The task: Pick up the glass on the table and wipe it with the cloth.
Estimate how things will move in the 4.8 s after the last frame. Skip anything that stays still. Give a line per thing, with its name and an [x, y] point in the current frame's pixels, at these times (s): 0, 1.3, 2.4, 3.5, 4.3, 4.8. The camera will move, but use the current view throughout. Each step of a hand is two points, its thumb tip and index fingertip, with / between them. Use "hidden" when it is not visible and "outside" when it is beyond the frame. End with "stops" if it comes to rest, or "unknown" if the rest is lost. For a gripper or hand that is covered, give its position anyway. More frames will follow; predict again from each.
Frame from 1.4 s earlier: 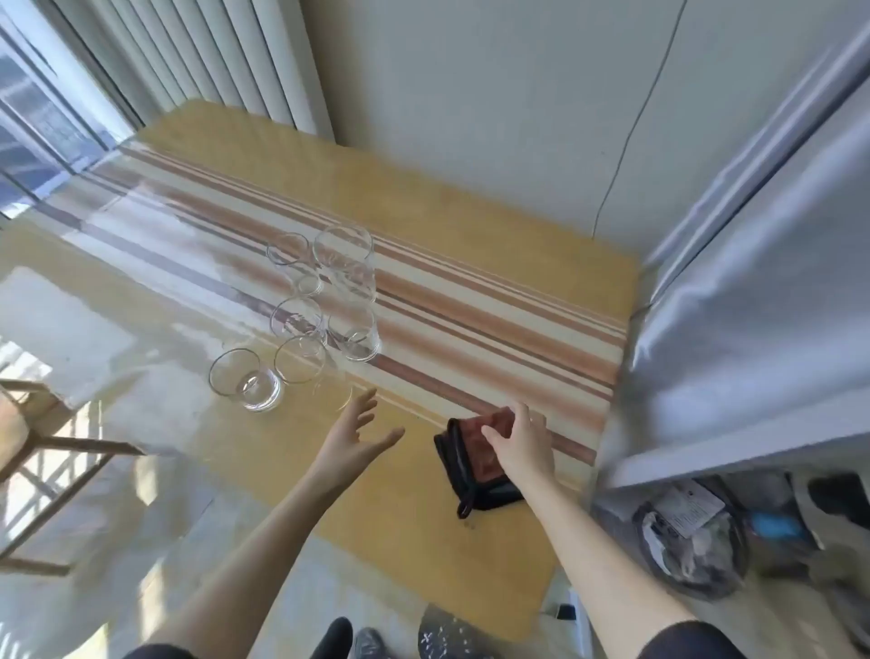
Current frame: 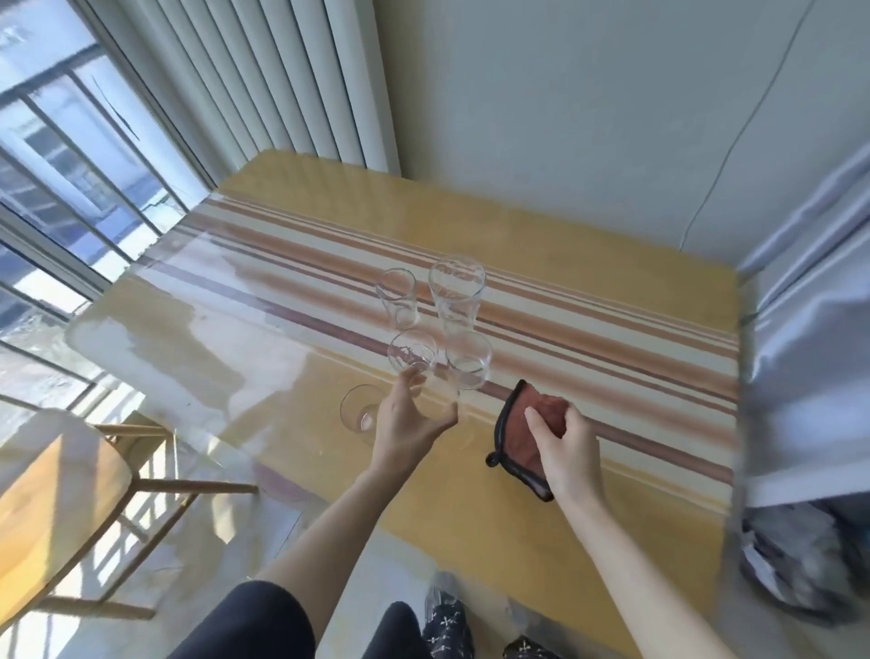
red-brown cloth with black edge: [525, 438] [615, 302] [655, 292] [673, 296] [642, 294] [700, 302]
tall straight clear glass: [434, 401] [579, 239] [637, 270] [650, 321] [623, 267] [687, 266]
left hand: [459, 404]/[423, 368] [616, 127]/[516, 160] [681, 199]/[627, 182] [696, 213]/[622, 194] [662, 178]/[568, 191] [663, 139]/[593, 162]
right hand: [529, 405]/[530, 418] [537, 322]/[630, 216] [565, 311]/[624, 207] [617, 291]/[591, 227] [584, 338]/[672, 218] [645, 284]/[602, 248]

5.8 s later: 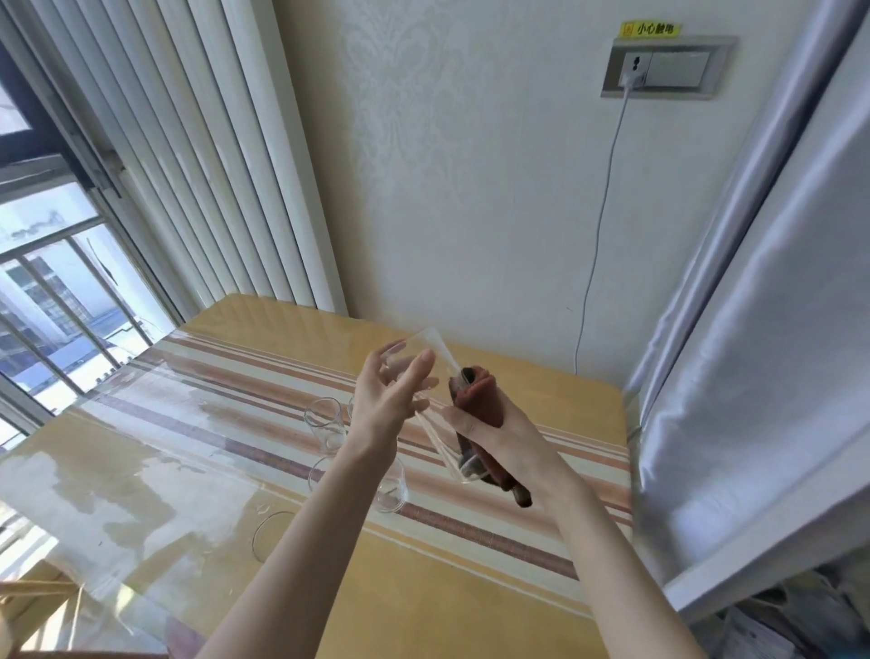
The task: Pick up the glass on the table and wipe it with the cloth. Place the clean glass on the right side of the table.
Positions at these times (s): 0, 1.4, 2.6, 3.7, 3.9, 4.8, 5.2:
red-brown cloth with black edge: [481, 428] [594, 525] [372, 539] [468, 448] [506, 456] [523, 479] [538, 466]
tall straight clear glass: [443, 405] [541, 426] [545, 417] stops
short wide clear glass: [277, 539] [277, 539] [284, 540] [433, 422] [445, 439] [490, 458] [493, 441]
left hand: [436, 351]/[409, 337] [562, 430]/[535, 394] [308, 544]/[270, 515] [447, 397]/[444, 379] [458, 411]/[462, 392] [479, 459]/[479, 427] [490, 475]/[485, 410]
right hand: [439, 408]/[450, 388] [595, 511]/[595, 499] [372, 538]/[369, 521] [488, 403]/[444, 416] [537, 417]/[488, 432] [501, 459]/[520, 409] [509, 402]/[513, 391]

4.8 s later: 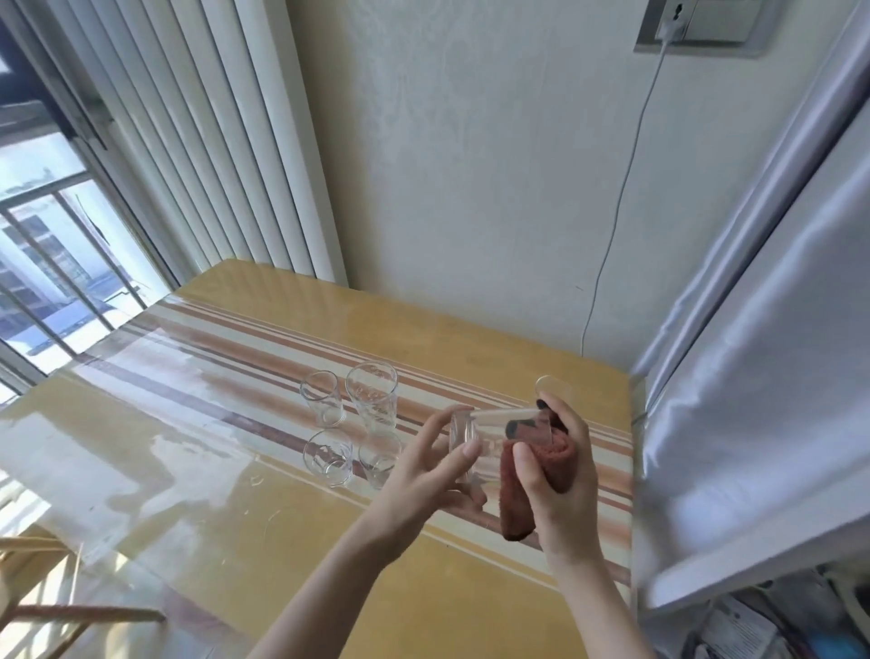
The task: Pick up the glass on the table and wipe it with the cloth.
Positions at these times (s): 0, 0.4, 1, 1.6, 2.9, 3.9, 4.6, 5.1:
red-brown cloth with black edge: [534, 472] [550, 457] [556, 471] [568, 460] [551, 468] [545, 480] [558, 469] [531, 458]
short wide clear glass: [498, 446] [502, 428] [507, 438] [521, 426] [501, 443] [500, 453] [504, 450] [505, 433]
left hand: [486, 446]/[486, 411] [496, 464]/[494, 394] [518, 466]/[513, 406] [539, 442]/[526, 397] [504, 461]/[504, 390] [495, 402]/[496, 380] [509, 416]/[508, 395] [530, 405]/[503, 404]
right hand: [510, 449]/[534, 395] [521, 387]/[525, 375] [534, 396]/[532, 390] [560, 385]/[559, 374] [519, 439]/[506, 424] [516, 423]/[493, 444] [522, 421]/[485, 423] [486, 468]/[517, 392]

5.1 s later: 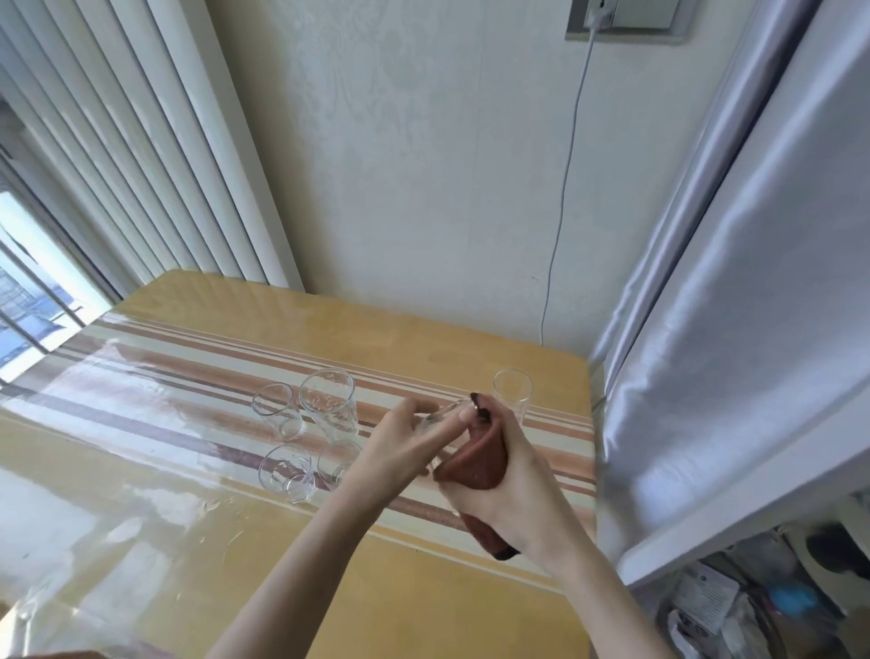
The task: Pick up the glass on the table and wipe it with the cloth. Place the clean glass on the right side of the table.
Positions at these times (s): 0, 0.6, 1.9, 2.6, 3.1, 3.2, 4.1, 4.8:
red-brown cloth with black edge: [478, 462] [511, 484] [524, 470] [429, 534] [425, 515] [424, 504] [447, 458] [442, 472]
short wide clear glass: [454, 438] [462, 460] [505, 463] stops
clear glass with thick base: [336, 470] [336, 470] [336, 470] [341, 468] [363, 469] [371, 454] [422, 465] [416, 473]
left hand: [473, 408]/[453, 407] [446, 415]/[470, 455] [436, 492]/[435, 491] [348, 481]/[342, 475] [356, 462]/[354, 471] [359, 452]/[353, 466] [396, 469]/[382, 482] [385, 472]/[377, 482]
right hand: [433, 478]/[463, 395] [483, 444]/[481, 443] [519, 452]/[517, 465] [404, 511]/[416, 505] [403, 487]/[410, 485] [401, 476]/[412, 463] [423, 393]/[407, 428] [429, 436]/[416, 420]

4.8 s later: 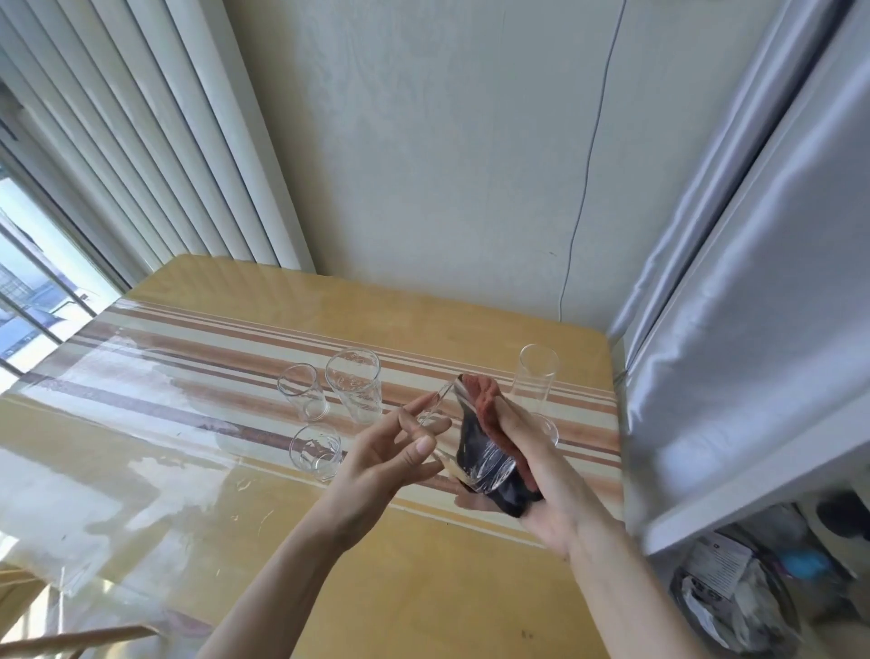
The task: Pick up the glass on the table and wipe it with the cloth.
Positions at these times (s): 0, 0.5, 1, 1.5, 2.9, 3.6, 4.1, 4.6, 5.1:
red-brown cloth with black edge: [493, 442] [487, 410] [503, 421] [502, 395] [507, 383] [509, 393] [520, 418] [522, 438] [534, 480]
clear glass with thick base: [466, 443] [452, 411] [474, 426] [469, 402] [481, 409] [484, 401] [494, 401] [477, 407] [474, 442]
left hand: [442, 442]/[430, 453] [453, 403]/[469, 418] [451, 423]/[455, 447] [465, 396]/[480, 419] [462, 379]/[468, 372] [491, 362]/[520, 369] [495, 398]/[498, 425] [483, 406]/[479, 429] [481, 437]/[475, 459]
right hand: [482, 405]/[460, 392] [458, 434]/[478, 374] [490, 381]/[450, 406] [475, 419]/[493, 362] [489, 373]/[483, 345] [486, 404]/[496, 359] [528, 361]/[476, 385] [507, 425]/[505, 430] [527, 491]/[530, 474]

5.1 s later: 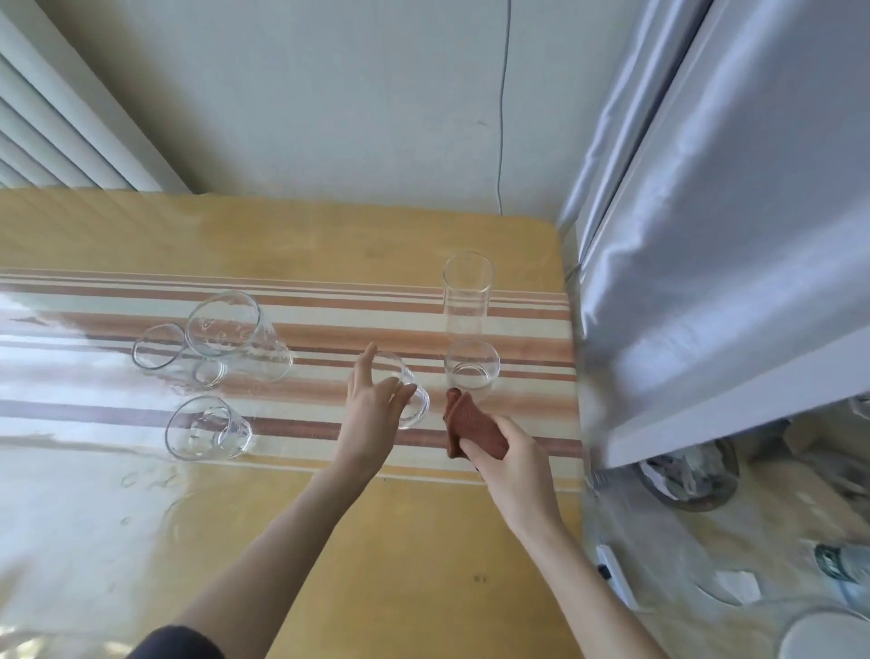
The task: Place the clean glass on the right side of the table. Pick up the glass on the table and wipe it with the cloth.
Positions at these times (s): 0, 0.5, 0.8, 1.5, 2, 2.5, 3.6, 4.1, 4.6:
red-brown cloth with black edge: [472, 427] [469, 427] [389, 431] [296, 450] [209, 409] [279, 437] [327, 445] [323, 419] [293, 392]
small tapered clear glass: [208, 429] [208, 429] [208, 429] [216, 429] [190, 395] [252, 443] [287, 453] [296, 441] [301, 450]
left hand: [405, 383]/[402, 410] [425, 405]/[406, 408] [318, 455]/[299, 427] [228, 443]/[215, 457] [203, 424]/[221, 433] [230, 468]/[226, 471] [190, 419]/[271, 435] [315, 463]/[252, 345] [223, 338]/[324, 341]
right hand: [463, 442]/[467, 419] [462, 441]/[466, 421] [379, 448]/[383, 424] [285, 466]/[294, 438] [176, 440]/[205, 341] [223, 364]/[224, 360] [255, 354]/[259, 394] [253, 409]/[273, 333] [217, 440]/[267, 331]

